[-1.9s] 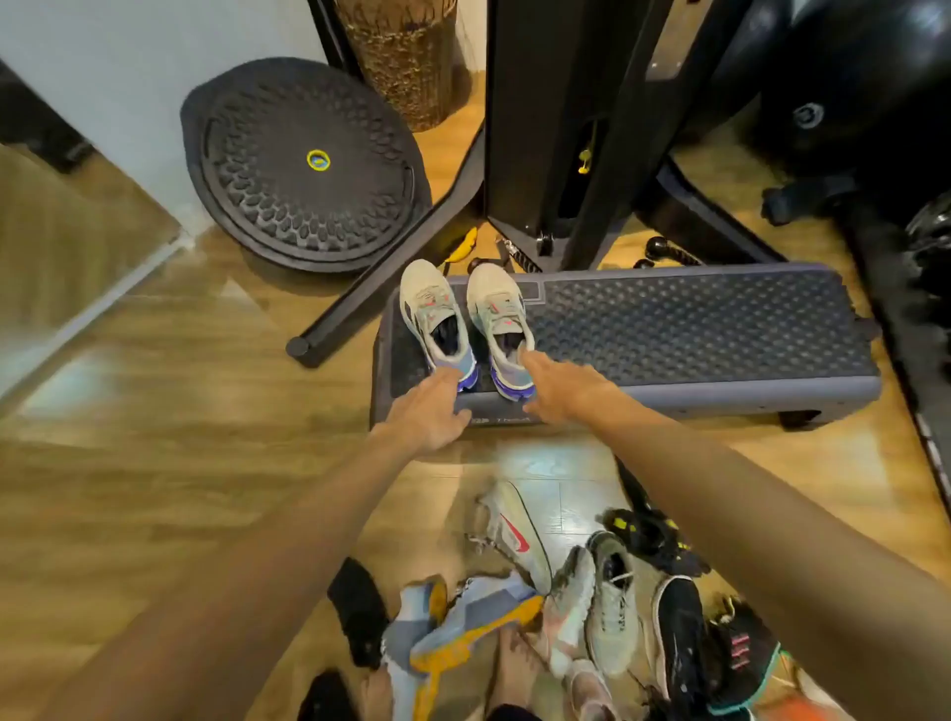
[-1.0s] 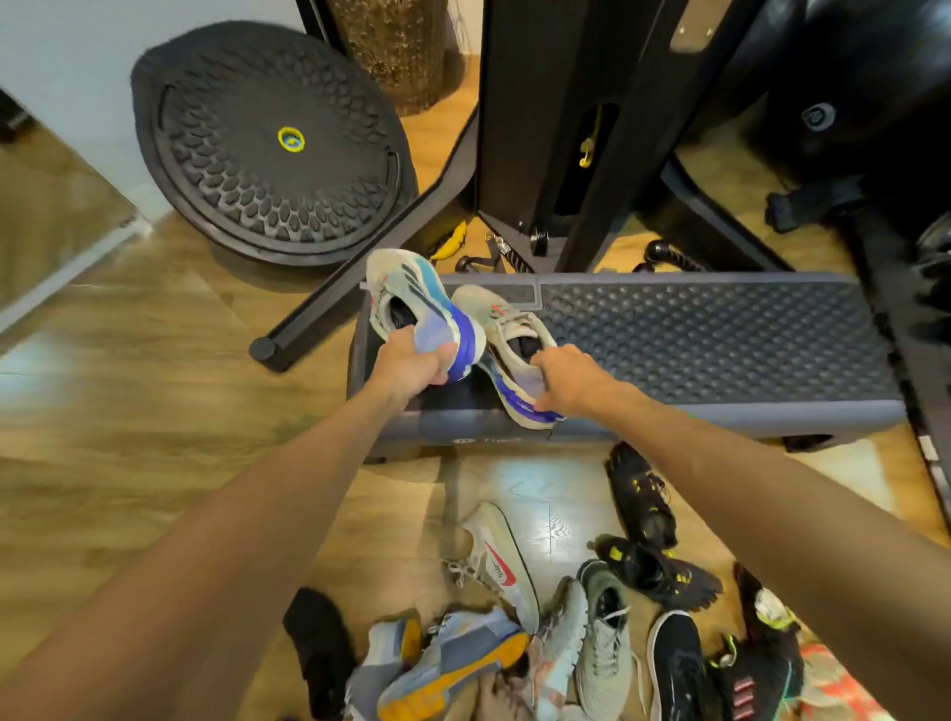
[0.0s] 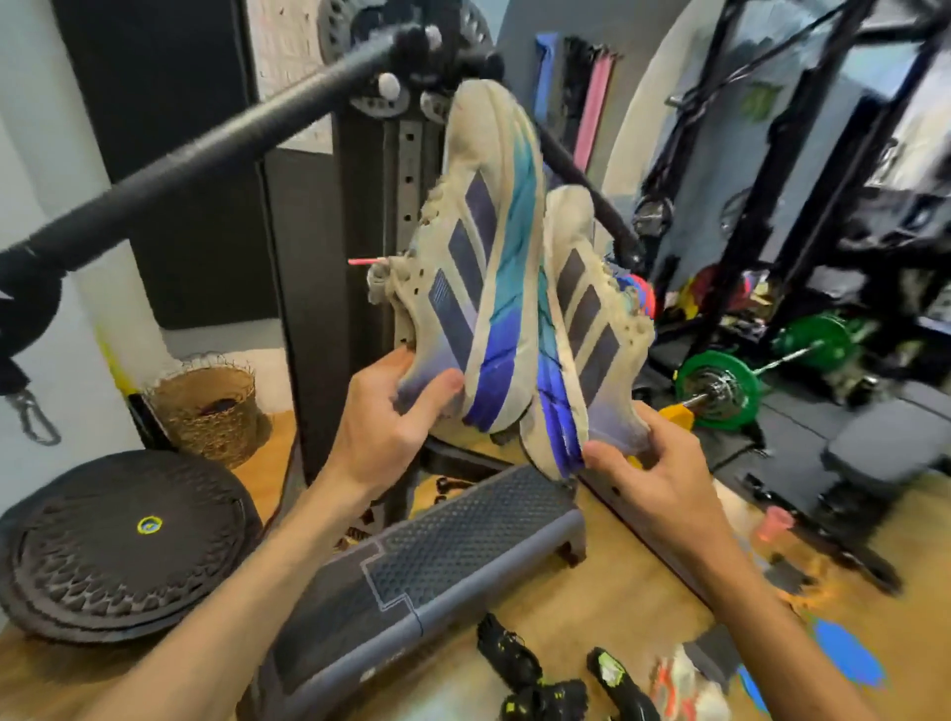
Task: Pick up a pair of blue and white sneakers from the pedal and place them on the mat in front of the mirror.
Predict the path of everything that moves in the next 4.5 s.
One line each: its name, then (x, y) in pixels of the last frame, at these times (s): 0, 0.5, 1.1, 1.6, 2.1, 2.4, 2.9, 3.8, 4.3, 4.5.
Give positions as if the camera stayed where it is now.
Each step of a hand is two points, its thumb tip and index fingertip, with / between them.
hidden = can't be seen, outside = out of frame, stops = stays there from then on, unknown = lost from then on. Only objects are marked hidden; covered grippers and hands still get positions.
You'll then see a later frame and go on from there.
blue and white striped sneaker: (473, 260) outside hidden hidden hidden hidden hidden hidden hidden hidden
blue and white striped sneaker: (590, 334) outside hidden hidden hidden hidden hidden hidden hidden hidden
left hand: (455, 371)/(452, 368) outside unknown
right hand: (580, 443)/(580, 416) outside unknown

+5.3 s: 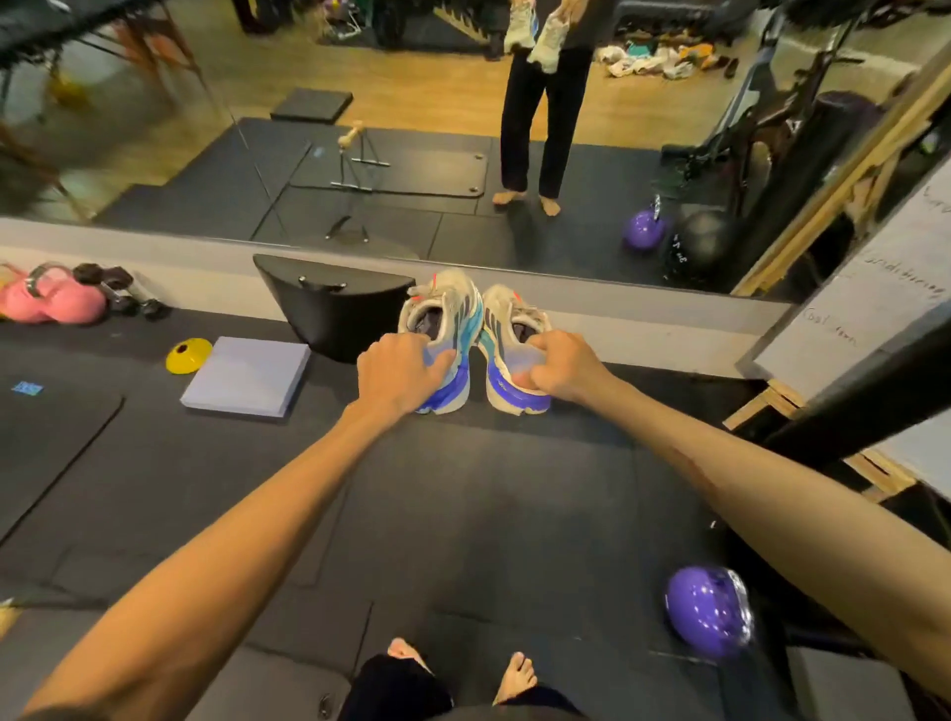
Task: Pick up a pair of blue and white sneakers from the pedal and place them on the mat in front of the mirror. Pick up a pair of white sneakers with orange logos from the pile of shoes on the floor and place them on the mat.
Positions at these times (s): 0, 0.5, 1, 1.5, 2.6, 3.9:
blue and white striped sneaker: (443, 334) (403, 234) (419, 285) (427, 342) (425, 222) hidden
blue and white striped sneaker: (514, 348) (442, 239) (446, 289) (450, 341) (440, 222) hidden
left hand: (449, 348)/(417, 372) (420, 262)/(402, 272) (420, 318)/(419, 314) (418, 369)/(425, 365) (473, 168)/(479, 170) unknown
right hand: (517, 375)/(528, 376) (453, 282)/(460, 281) (453, 314)/(453, 314) (460, 365)/(455, 362) (482, 160)/(478, 165) unknown

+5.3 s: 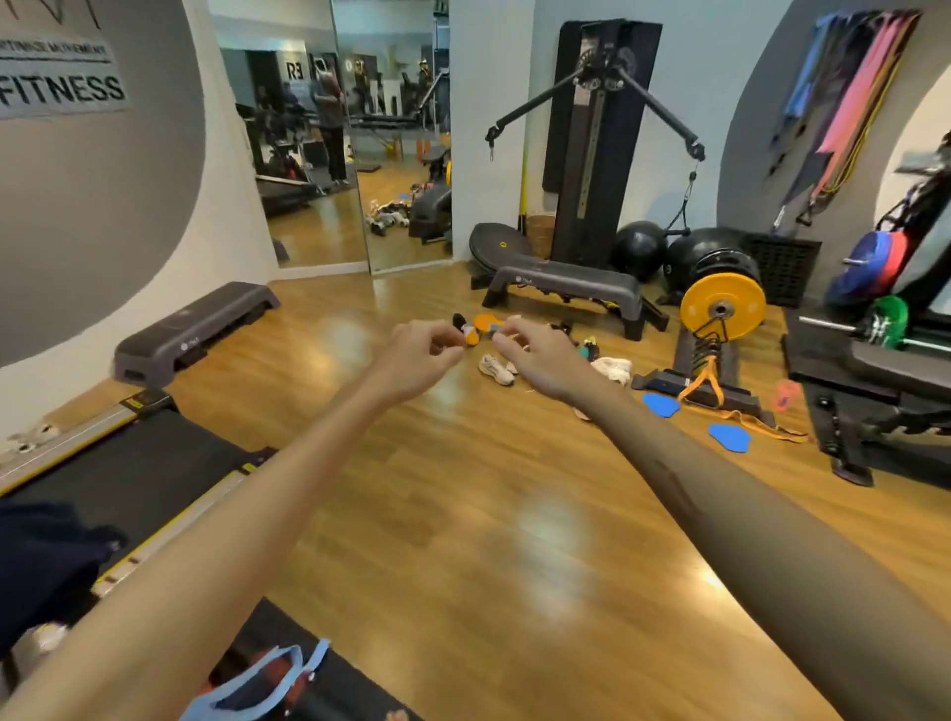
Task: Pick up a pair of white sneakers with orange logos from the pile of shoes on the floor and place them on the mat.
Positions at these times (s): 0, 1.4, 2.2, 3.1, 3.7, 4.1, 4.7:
left hand: (463, 346)/(469, 340) (519, 224)/(524, 224) (557, 239)/(558, 242) (551, 355)/(549, 356) (551, 388)/(551, 390) (557, 373)/(550, 373) (543, 374)/(538, 371)
right hand: (495, 333)/(495, 340) (545, 227)/(544, 232) (564, 242)/(566, 252) (559, 348)/(565, 355) (572, 367)/(575, 375) (566, 383)/(571, 387) (569, 381)/(570, 382)

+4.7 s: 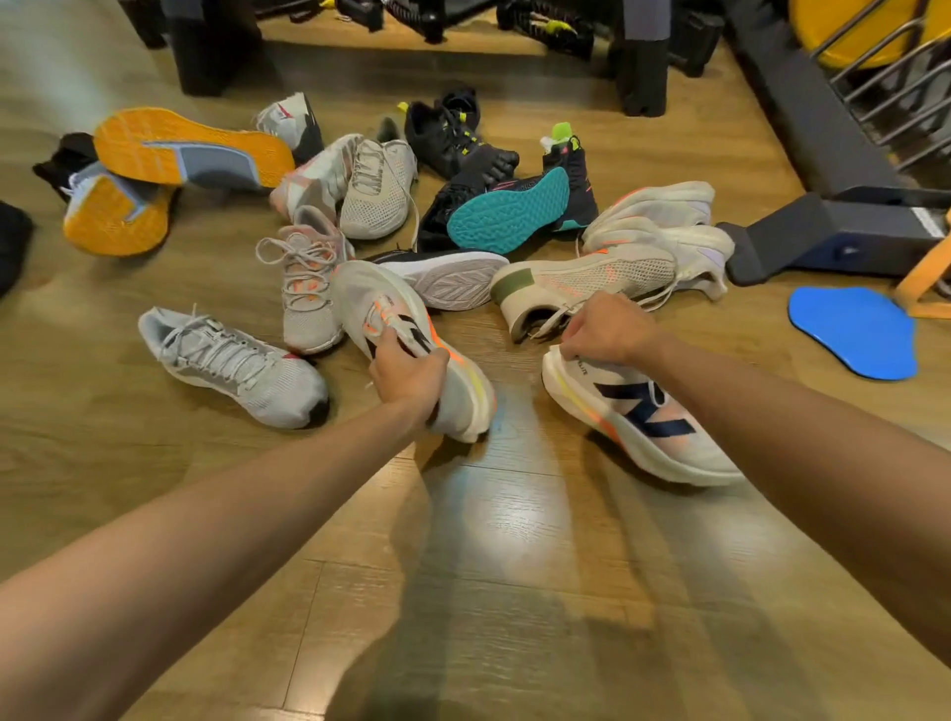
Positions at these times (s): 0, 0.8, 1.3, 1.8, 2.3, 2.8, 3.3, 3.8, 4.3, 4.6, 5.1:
white and orange N-logo sneaker: (412, 346) (452, 419) (458, 415) (483, 420) (525, 313) hidden hidden hidden hidden hidden hidden
white and orange N-logo sneaker: (642, 416) (607, 386) (556, 417) (562, 422) (612, 348) hidden hidden hidden hidden hidden hidden
left hand: (439, 352)/(415, 339) (476, 416)/(436, 423) (428, 476)/(435, 459) (446, 513)/(454, 472) (506, 373)/(527, 360) unknown
right hand: (565, 352)/(567, 349) (553, 443)/(530, 422) (536, 500)/(493, 453) (520, 493)/(523, 498) (624, 369)/(629, 365) unknown

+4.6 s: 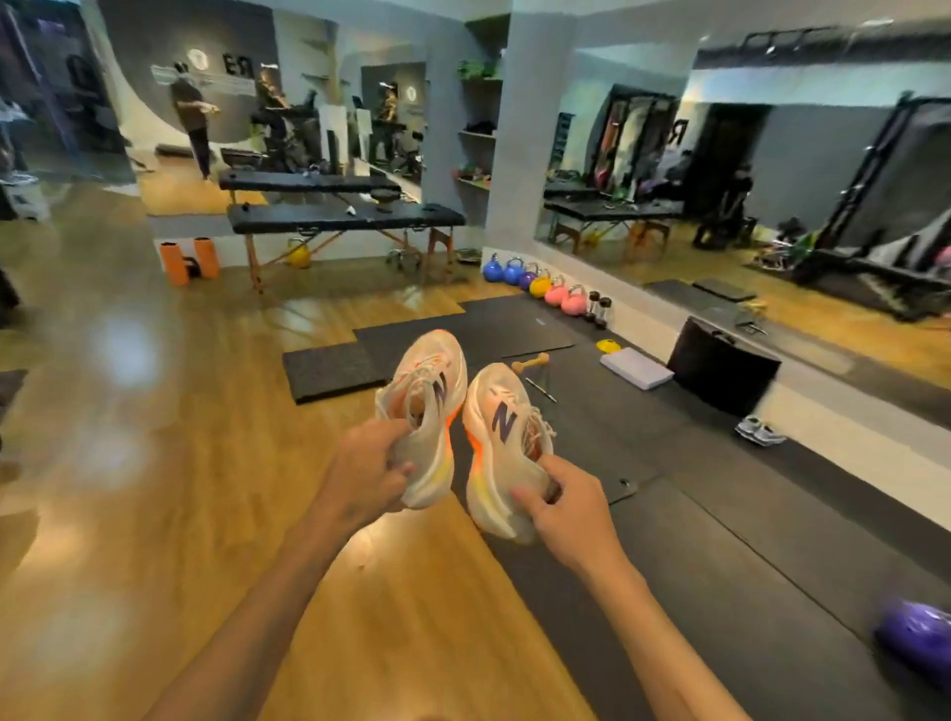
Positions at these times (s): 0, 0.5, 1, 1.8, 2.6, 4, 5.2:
white and orange N-logo sneaker: (425, 413) (573, 305) (709, 260) (806, 245) (909, 260) (847, 384) (844, 388)
white and orange N-logo sneaker: (505, 449) (620, 343) (762, 285) (842, 275) (934, 297) (862, 405) (841, 422)
left hand: (402, 470)/(412, 443) (546, 360)/(556, 348) (666, 302)/(674, 293) (774, 289)/(784, 280) (865, 298)/(874, 293) (824, 417)/(823, 420) (831, 415)/(830, 414)
right hand: (513, 489)/(529, 491) (619, 370)/(633, 381) (753, 309)/(770, 316) (838, 291)/(848, 295) (927, 312)/(934, 316) (859, 418)/(857, 417) (840, 424)/(838, 424)

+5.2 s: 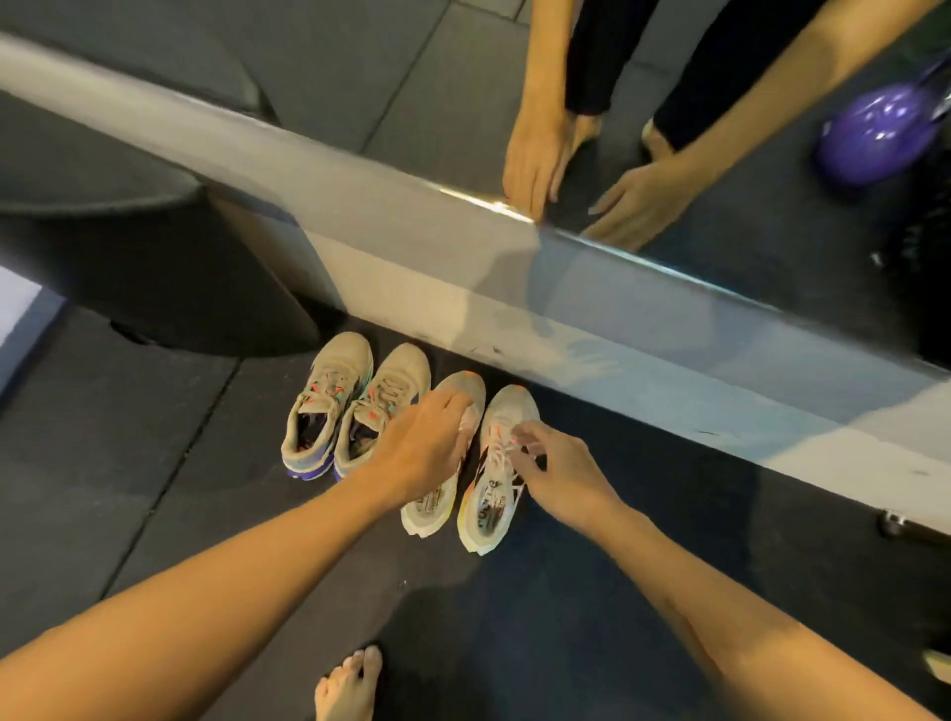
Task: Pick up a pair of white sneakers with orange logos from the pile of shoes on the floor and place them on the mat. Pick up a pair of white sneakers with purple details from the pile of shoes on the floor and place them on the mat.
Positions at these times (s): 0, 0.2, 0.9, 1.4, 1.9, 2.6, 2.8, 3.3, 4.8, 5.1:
left hand: (472, 424)/(473, 397) (529, 351)/(537, 284) unknown
right hand: (511, 450)/(511, 421) (579, 373)/(555, 331) unknown

